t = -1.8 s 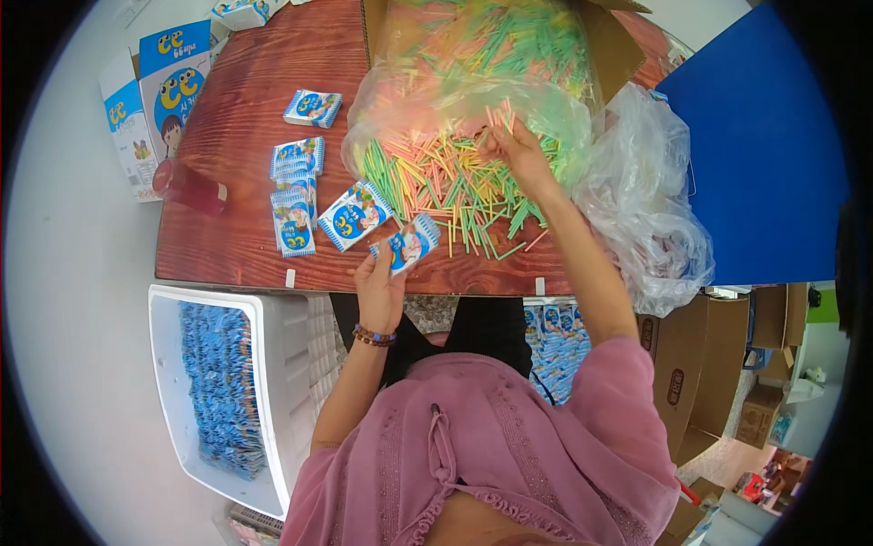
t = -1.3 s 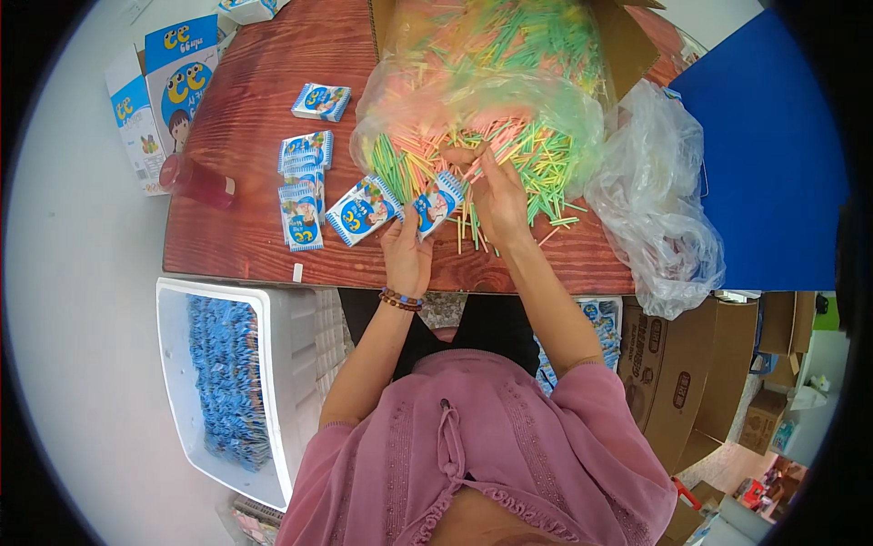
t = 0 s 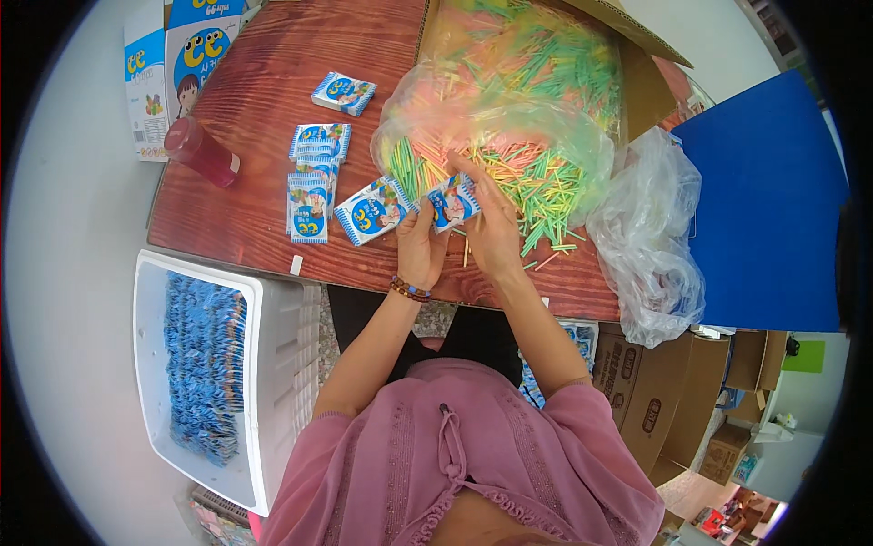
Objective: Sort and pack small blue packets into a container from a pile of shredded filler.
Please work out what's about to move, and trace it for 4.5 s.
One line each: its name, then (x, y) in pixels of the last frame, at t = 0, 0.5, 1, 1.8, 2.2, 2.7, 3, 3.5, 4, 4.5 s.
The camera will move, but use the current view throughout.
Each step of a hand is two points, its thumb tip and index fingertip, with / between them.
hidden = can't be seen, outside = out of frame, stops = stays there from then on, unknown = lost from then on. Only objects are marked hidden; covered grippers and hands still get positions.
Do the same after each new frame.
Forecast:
small blue and white packet: (453, 202) (423, 200) (430, 225) (434, 225) (439, 216) (439, 194) (450, 209) (439, 238) (382, 240) (312, 221)
few yellow candy sticks: hidden hidden (477, 223) (477, 195) (469, 196) hidden hidden hidden hidden hidden
left hand: (422, 201)/(434, 186) (398, 205)/(411, 193) (404, 226)/(420, 214) (409, 220)/(427, 207) (408, 214)/(427, 200) (413, 201)/(423, 182) (413, 216)/(430, 204) (423, 237)/(418, 214) (384, 246)/(385, 235) (323, 231)/(291, 208)
right hand: (482, 180)/(458, 159) (474, 232)/(481, 227) (484, 225)/(488, 231) (480, 198)/(483, 197) (468, 205)/(462, 201) (468, 191)/(466, 168) (480, 213)/(470, 203) (467, 229)/(456, 228) (395, 230)/(394, 231) (326, 194)/(331, 192)

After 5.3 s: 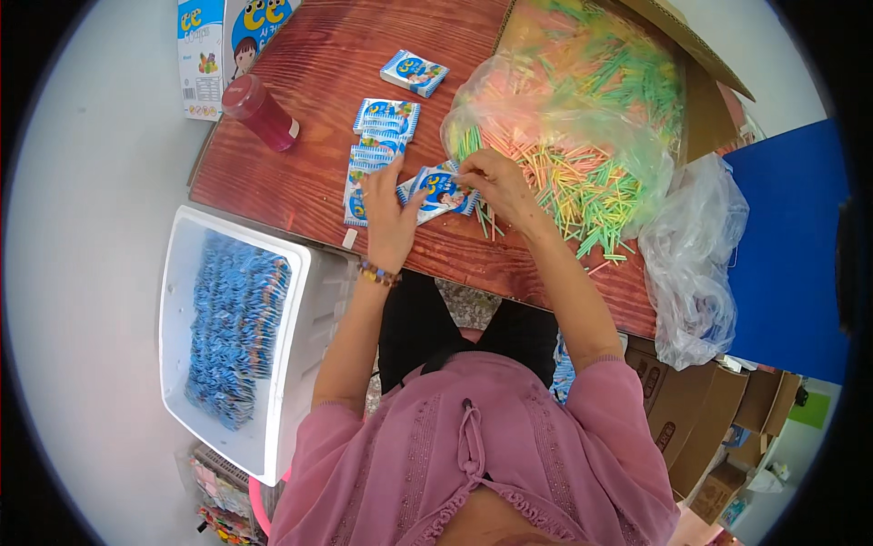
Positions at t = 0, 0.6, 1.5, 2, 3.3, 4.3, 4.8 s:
small blue and white packet: (439, 191) (434, 186) (464, 229) (455, 241) (453, 236) (483, 210) (485, 206)
bunch of pastel candy sticks: hidden hidden hidden hidden (528, 143) (543, 178) (541, 181)
left hand: (419, 191)/(398, 160) (430, 168)/(416, 154) (427, 216)/(440, 212) (428, 230)/(438, 232) (428, 226)/(440, 226) (453, 202)/(470, 197) (450, 200)/(464, 191)
right hand: (463, 180)/(466, 175) (462, 180)/(459, 173) (506, 238)/(504, 219) (534, 209)/(532, 203) (525, 153)/(524, 159) (542, 174)/(520, 162) (528, 179)/(513, 154)

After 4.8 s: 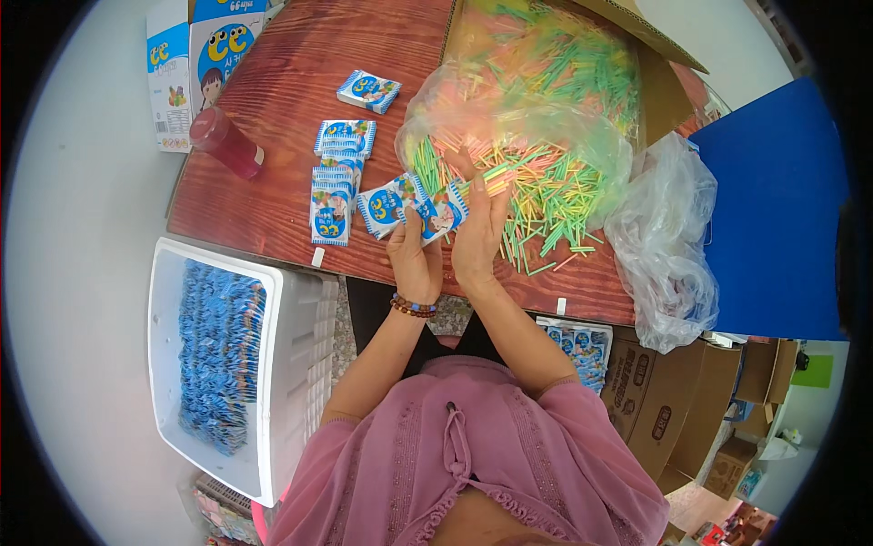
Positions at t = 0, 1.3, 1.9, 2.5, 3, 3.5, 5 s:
small blue and white packet: (445, 212) (414, 220) (425, 225) (421, 219) (328, 222) stops
small blue and white packet: (390, 203) (390, 203) (390, 203) (390, 203) (390, 203) (412, 203) (433, 241)
left hand: (410, 209)/(423, 199) (387, 218)/(402, 205) (396, 221)/(414, 208) (395, 220)/(403, 204) (318, 241)/(301, 229) (342, 238)/(318, 220) (407, 231)/(416, 232)
right hand: (479, 180)/(463, 157) (476, 236)/(478, 225) (459, 205)/(454, 198) (436, 216)/(433, 210) (333, 208)/(339, 202) (437, 194)/(445, 173) (455, 256)/(457, 243)

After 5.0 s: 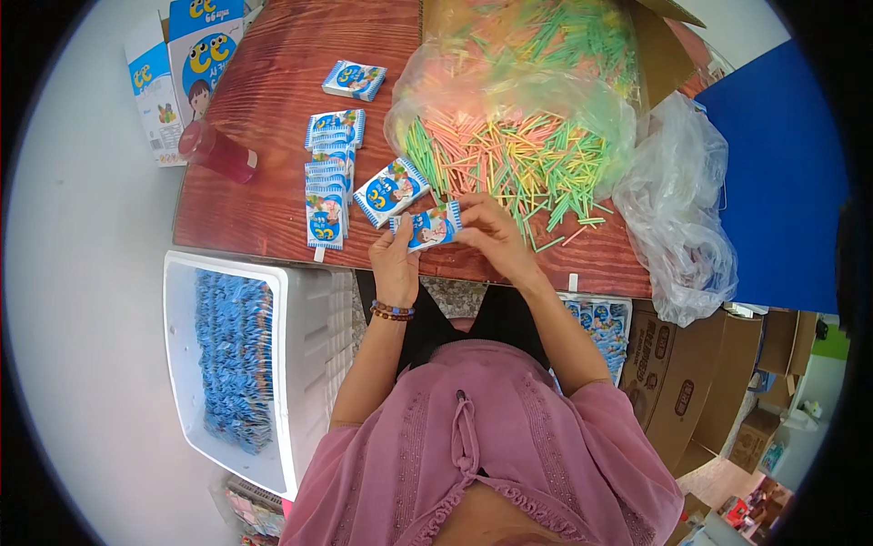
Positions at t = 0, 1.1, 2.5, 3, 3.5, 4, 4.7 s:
small blue and white packet: (428, 227) (424, 232) (426, 194) (435, 193) (430, 193) (432, 190) (442, 192)
bunch of pink candy sticks: hidden hidden (483, 146) (477, 153) (470, 157) (469, 160) (467, 172)
left hand: (404, 218)/(414, 218) (408, 223)/(417, 226) (406, 192)/(417, 191) (407, 190)/(417, 188) (405, 192)/(414, 187) (409, 189)/(414, 182) (416, 188)/(428, 176)
right hand: (455, 239)/(457, 225) (449, 140)/(451, 127) (487, 132)/(467, 133) (474, 140)/(446, 149) (468, 146)/(441, 146) (457, 159)/(436, 146) (495, 140)/(455, 122)

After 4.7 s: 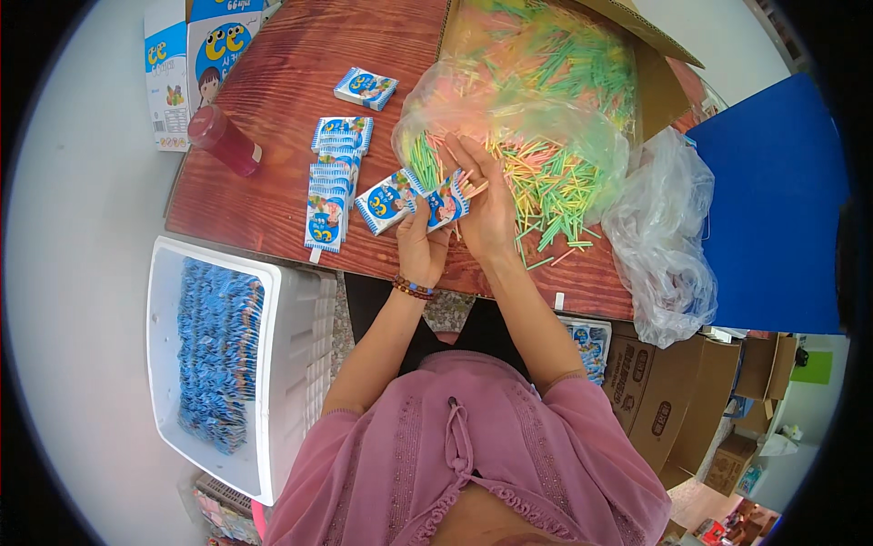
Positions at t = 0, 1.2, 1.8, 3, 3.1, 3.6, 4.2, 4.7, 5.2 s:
small blue and white packet: (446, 203) (455, 185) (335, 230) (336, 191) (333, 195) (325, 218) stops
small blue and white packet: (387, 199) (387, 199) (387, 199) (390, 199) (390, 200) (406, 220) (432, 239) (435, 234) (442, 245)
left hand: (418, 199)/(431, 188) (409, 207)/(427, 196) (321, 236)/(321, 227) (347, 211)/(316, 190) (348, 210)/(315, 190) (397, 213)/(397, 204) (416, 236)/(417, 225) (420, 232)/(424, 226) (423, 236)/(429, 233)
right hand: (501, 159)/(464, 139) (486, 176)/(468, 176) (341, 217)/(350, 229) (406, 181)/(411, 169) (409, 176)/(414, 170) (428, 203)/(425, 196) (444, 227)/(441, 224) (448, 232)/(442, 226) (454, 243)/(449, 242)

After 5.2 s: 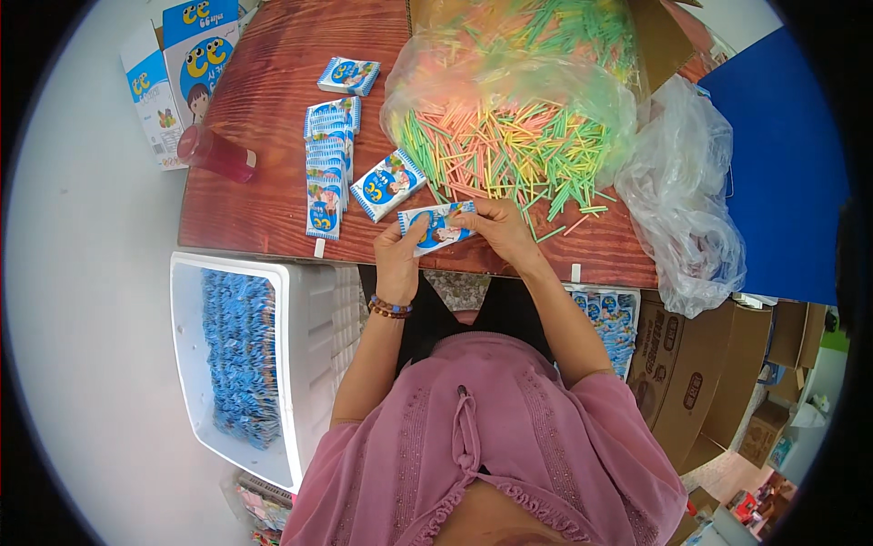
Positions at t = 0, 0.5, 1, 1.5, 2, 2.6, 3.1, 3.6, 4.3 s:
small blue and white packet: (438, 227) (444, 226) (432, 224) (427, 226) (423, 225) (419, 220) (417, 212) (426, 213) (417, 218)
bunch of pink and yellow candy sticks: hidden hidden hidden hidden hidden (491, 95) (492, 148) (477, 173) (450, 199)
left hand: (423, 218)/(429, 214) (427, 222)/(431, 220) (410, 215)/(425, 214) (410, 217)/(422, 216) (411, 215)/(423, 215) (401, 214)/(416, 215) (399, 206)/(416, 199) (409, 206)/(425, 191) (398, 216)/(416, 204)
right hand: (455, 221)/(452, 221) (460, 214)/(458, 215) (462, 226)/(455, 214) (475, 128)/(472, 124) (482, 125)/(473, 116) (481, 103)/(477, 100) (493, 141)/(472, 142) (470, 165)/(458, 148) (492, 152)/(483, 143)

